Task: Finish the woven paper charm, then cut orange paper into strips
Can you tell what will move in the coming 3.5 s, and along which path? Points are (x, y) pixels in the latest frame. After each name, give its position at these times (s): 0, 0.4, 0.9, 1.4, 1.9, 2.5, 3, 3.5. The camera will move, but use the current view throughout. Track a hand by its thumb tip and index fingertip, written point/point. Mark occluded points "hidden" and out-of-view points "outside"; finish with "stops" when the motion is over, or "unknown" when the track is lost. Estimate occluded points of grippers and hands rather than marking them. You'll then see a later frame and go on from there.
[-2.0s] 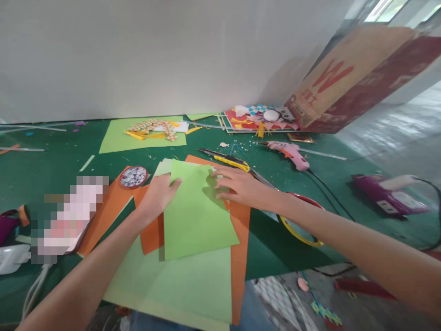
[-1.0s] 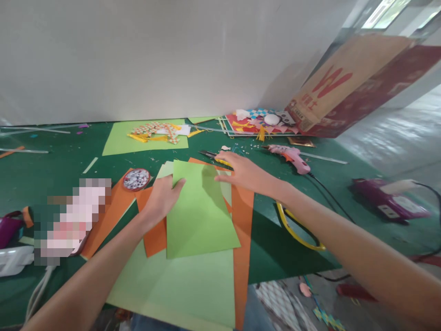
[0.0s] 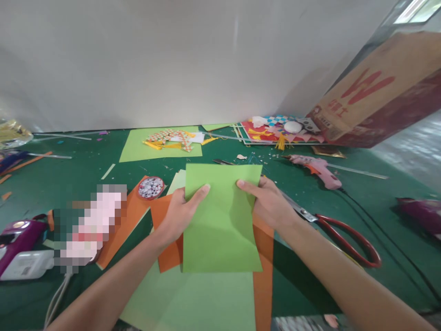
small bright green paper sheet: (222, 218) (224, 198) (228, 188) (232, 233) (221, 234) (214, 240) (210, 229) (203, 225)
left hand: (210, 185)/(212, 195) (212, 186)/(216, 185) (216, 189)/(222, 190) (193, 210)/(226, 219) (162, 195)/(174, 176) (157, 205)/(171, 183) (210, 245)/(212, 206) (208, 240)/(211, 214)
right hand: (237, 181)/(233, 180) (238, 180)/(235, 180) (238, 177)/(236, 176) (244, 168)/(230, 174) (224, 202)/(221, 181) (203, 225)/(199, 209) (219, 196)/(211, 185) (246, 176)/(245, 172)

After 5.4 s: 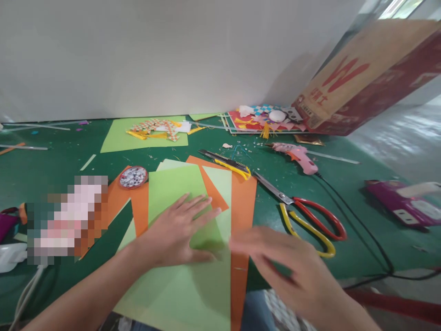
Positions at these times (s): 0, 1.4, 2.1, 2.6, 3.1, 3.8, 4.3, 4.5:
small bright green paper sheet: (183, 207) (178, 198) (177, 198) (176, 199) (178, 196) stops
yellow utility knife: (228, 165) (228, 165) (228, 165) (228, 165) (228, 165) (242, 158) (262, 244) (263, 252)
small orange paper sheet: (212, 193) (210, 216) (202, 242) (221, 218) stops
left hand: (212, 261)/(220, 212) (206, 226)/(211, 219) (205, 229)/(204, 225) (205, 232)/(203, 222) (205, 231)/(205, 218) (200, 219)/(209, 211) (209, 238)/(210, 210) (211, 238)/(210, 210)

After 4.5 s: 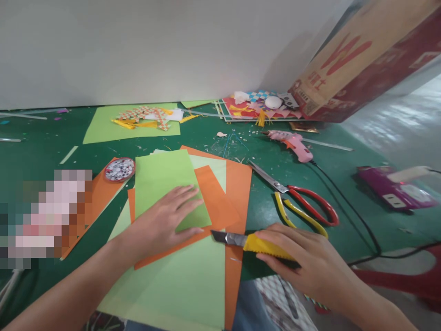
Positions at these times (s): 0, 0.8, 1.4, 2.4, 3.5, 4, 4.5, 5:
yellow utility knife: (256, 244) (243, 248) (234, 252) (233, 253) (259, 243) (251, 226) (253, 250) (248, 249)
left hand: (203, 231)/(202, 202) (200, 227)/(201, 203) (195, 221)/(202, 205) (195, 220)/(203, 205) (195, 218)/(202, 205) (196, 220)/(202, 205) (202, 232)/(203, 204) (202, 231)/(202, 205)
right hand: (263, 247)/(257, 239) (250, 255)/(242, 241) (240, 262)/(227, 243) (242, 265)/(229, 245) (259, 231)/(247, 245) (250, 229)/(240, 227) (269, 257)/(247, 243) (262, 259)/(241, 243)

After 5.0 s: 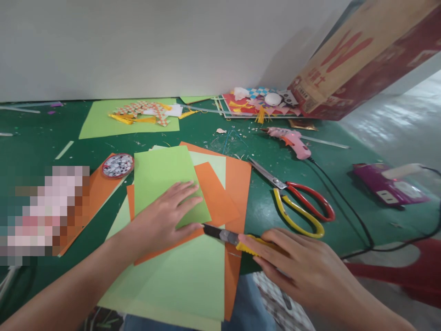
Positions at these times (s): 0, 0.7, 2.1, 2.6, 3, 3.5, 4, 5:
yellow utility knife: (247, 244) (242, 243) (236, 253) (233, 247) (232, 242) (232, 240) (233, 239) (236, 236)
left hand: (202, 227)/(201, 201) (200, 225)/(202, 201) (198, 218)/(204, 202) stops
right hand: (261, 253)/(240, 238) (254, 253)/(235, 235) (246, 263)/(228, 238) (243, 256)/(225, 232) (241, 250)/(223, 228) (239, 247)/(223, 226) (240, 247)/(224, 226) (244, 245)/(225, 225)

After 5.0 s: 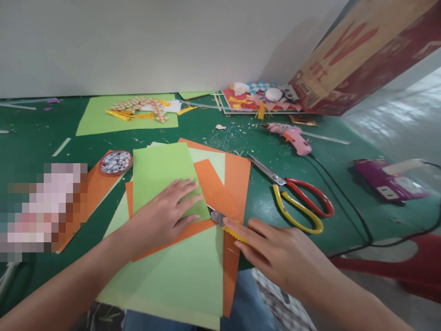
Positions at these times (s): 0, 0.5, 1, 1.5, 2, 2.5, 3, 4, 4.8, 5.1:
small bright green paper sheet: (167, 180) (167, 180) (167, 180) (167, 180) (168, 189) (169, 189) (169, 189) (168, 192) (168, 198) (168, 199)
yellow utility knife: (234, 233) (234, 230) (229, 216) (225, 209) (226, 218) (224, 208) (222, 200) (218, 185) (216, 181) (213, 175)
small orange paper sheet: (214, 197) (214, 197) (214, 197) (214, 197) (197, 237) (198, 238) (198, 238) (194, 240) stops
left hand: (197, 215)/(203, 198) (197, 215)/(203, 198) (197, 215)/(203, 198) (196, 216)/(203, 198) (199, 215)/(200, 187) (199, 214)/(200, 185) (198, 214)/(201, 186) (196, 191)/(197, 183) (193, 174)/(192, 157) (193, 174)/(191, 159)
right hand: (242, 241)/(224, 221) (242, 236)/(224, 217) (234, 222)/(219, 206) (230, 214)/(216, 199) (234, 225)/(218, 207) (229, 213)/(216, 199) (226, 204)/(212, 189) (219, 191)/(208, 176) (218, 186)/(208, 172) (214, 180)/(206, 169)

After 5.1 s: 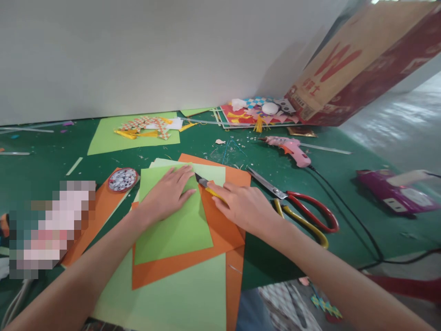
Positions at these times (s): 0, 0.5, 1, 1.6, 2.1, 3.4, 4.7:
small bright green paper sheet: (172, 214) (172, 214) (172, 214) (172, 214) (172, 214) (162, 189) hidden
yellow utility knife: (215, 191) (213, 187) (213, 183) (216, 172) (229, 178) (229, 178) hidden
small orange paper sheet: (198, 257) (198, 257) (198, 257) (198, 257) (191, 259) (223, 232) (205, 195)
left hand: (196, 190)/(194, 174) (194, 190)/(194, 176) (195, 190)/(194, 175) (194, 189)/(193, 176) (196, 196)/(195, 182) (150, 205)/(188, 211) (144, 197)/(154, 186)
right hand: (216, 196)/(208, 184) (213, 190)/(205, 177) (210, 185)/(203, 174) (216, 177)/(211, 165) (211, 255)/(206, 211) (261, 180)/(255, 188) (243, 155)/(247, 160)

